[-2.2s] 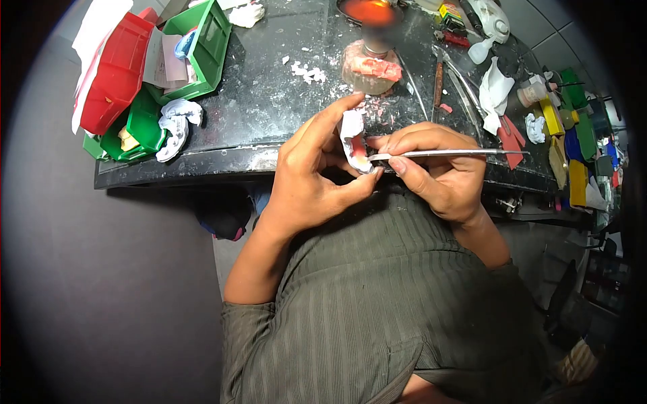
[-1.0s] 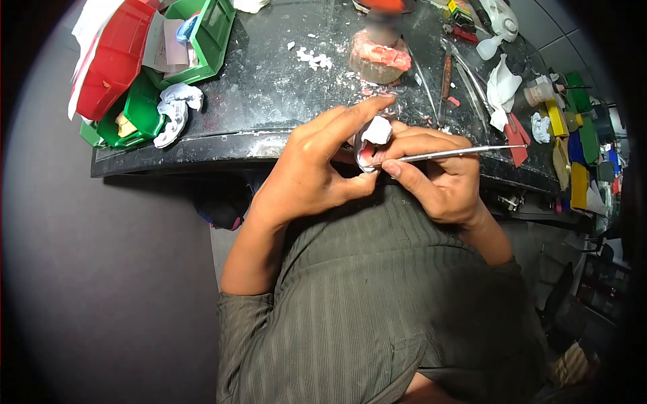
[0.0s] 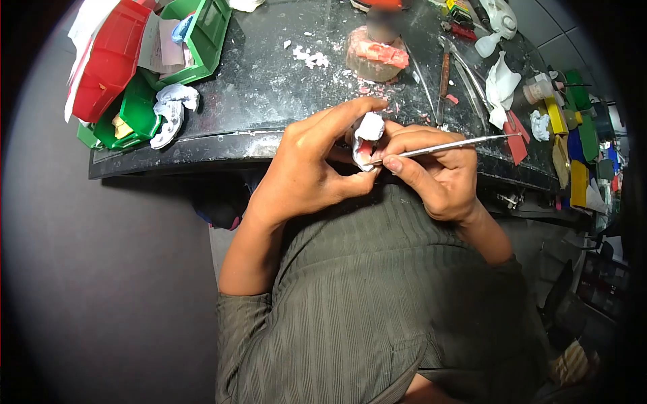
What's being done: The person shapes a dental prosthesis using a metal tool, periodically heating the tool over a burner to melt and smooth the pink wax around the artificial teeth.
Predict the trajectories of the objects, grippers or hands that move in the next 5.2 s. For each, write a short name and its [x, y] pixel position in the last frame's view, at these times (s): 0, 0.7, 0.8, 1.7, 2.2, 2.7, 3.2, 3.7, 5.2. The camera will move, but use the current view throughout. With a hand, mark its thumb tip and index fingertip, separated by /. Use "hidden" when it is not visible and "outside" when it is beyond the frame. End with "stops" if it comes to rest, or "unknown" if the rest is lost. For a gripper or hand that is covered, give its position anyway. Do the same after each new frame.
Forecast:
pink wax denture on white plaster cast: [365, 142] [366, 143] [367, 143] [367, 143] [363, 142] [365, 144] [356, 133] [356, 128] [365, 144]
thin metal wax carving tool: [444, 147] [446, 148] [444, 148] [447, 149] [448, 142] [447, 145] [488, 106] [460, 172] [449, 154]
left hand: [368, 163]/[379, 103] [366, 164]/[379, 103] [366, 164]/[380, 103] [367, 164]/[384, 104] [373, 167]/[379, 109] [373, 164]/[378, 108] [376, 154]/[350, 93] [380, 151]/[345, 94] [378, 173]/[371, 91]
right hand: [394, 160]/[386, 154] [391, 158]/[386, 150] [392, 160]/[387, 152] [390, 156]/[385, 148] [393, 159]/[389, 152] [398, 157]/[393, 153] [456, 119]/[441, 119] [397, 160]/[397, 148] [394, 160]/[392, 156]

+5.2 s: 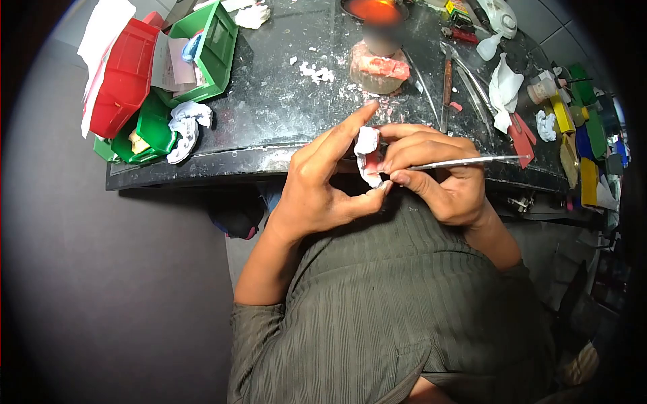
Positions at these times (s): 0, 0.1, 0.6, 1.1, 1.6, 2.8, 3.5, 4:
pink wax denture on white plaster cast: [369, 158] [370, 156] [370, 155] [365, 156] [361, 155] [357, 155] [351, 149] [361, 155]
thin metal wax carving tool: [450, 164] [451, 158] [454, 157] [456, 168] [451, 163] [490, 143] [468, 161] [459, 180]
left hand: [384, 184]/[372, 106] [382, 183]/[371, 102] [379, 181]/[371, 99] [380, 181]/[372, 119] [382, 181]/[364, 122] [379, 194]/[368, 148] [368, 188]/[365, 119] [384, 194]/[365, 112]
right hand: [397, 172]/[395, 168] [397, 164]/[395, 160] [396, 163]/[392, 157] [397, 167]/[393, 163] [396, 162]/[391, 159] [457, 139]/[446, 131] [418, 156]/[418, 143] [404, 175]/[399, 167]

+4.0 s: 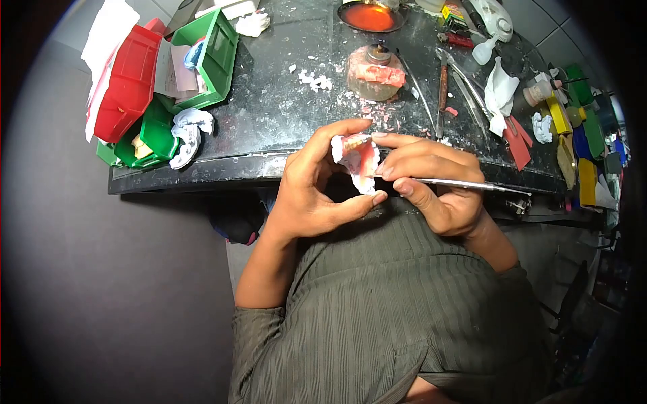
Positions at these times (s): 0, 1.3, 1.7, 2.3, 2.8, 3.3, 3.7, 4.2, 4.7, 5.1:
pink wax denture on white plaster cast: [358, 161] [365, 160] [363, 158] [364, 157] [362, 155] [330, 140] [307, 142] [316, 130] [318, 173] [327, 163]
thin metal wax carving tool: [453, 183] [453, 164] [444, 158] [443, 164] [444, 155] [463, 104] [459, 98] [491, 142] [488, 151] [486, 150]
left hand: [381, 198]/[362, 118] [383, 188]/[369, 111] [382, 189]/[367, 113] [380, 186]/[366, 114] [380, 181]/[364, 110] [342, 150]/[312, 97] [321, 142]/[297, 94] [279, 135]/[305, 85] [234, 165]/[314, 100] [261, 144]/[318, 104]
right hand: [399, 179]/[395, 172] [395, 177]/[392, 174] [402, 166]/[392, 166] [400, 166]/[391, 166] [401, 163]/[395, 163] [441, 123]/[444, 129] [442, 125]/[437, 122] [458, 131]/[453, 129] [446, 134]/[448, 120] [448, 128]/[445, 115]

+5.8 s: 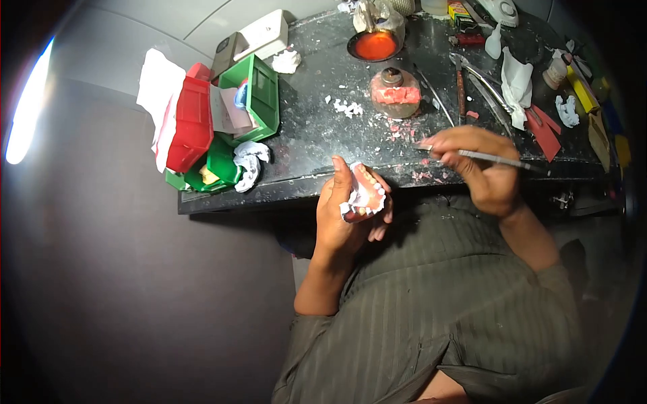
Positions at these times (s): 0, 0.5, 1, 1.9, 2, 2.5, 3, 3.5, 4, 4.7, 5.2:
pink wax denture on white plaster cast: [364, 192] [372, 192] [373, 192] [371, 192] [370, 193] [370, 194] [373, 193] [376, 194] [374, 193] [362, 211] [362, 210]
thin metal wax carving tool: [483, 157] [448, 199] [442, 214] [445, 211] [446, 207] [445, 201] [445, 194] [446, 188] [445, 180] [494, 123] [452, 200]
left hand: [327, 158]/[386, 186] [334, 157]/[380, 184] [344, 153]/[378, 194] [342, 154]/[378, 191] [341, 154]/[377, 192] [342, 156]/[379, 192] [345, 159]/[380, 186] [348, 161]/[381, 188] [342, 161]/[384, 183] [310, 193]/[375, 187] [314, 187]/[377, 187]
right hand: [445, 157]/[439, 149] [409, 203]/[400, 195] [406, 208]/[396, 198] [405, 209]/[396, 199] [404, 206]/[396, 196] [406, 201]/[398, 192] [410, 196]/[400, 191] [411, 195]/[402, 192] [410, 195]/[400, 189] [484, 139]/[467, 143] [427, 219]/[417, 200]

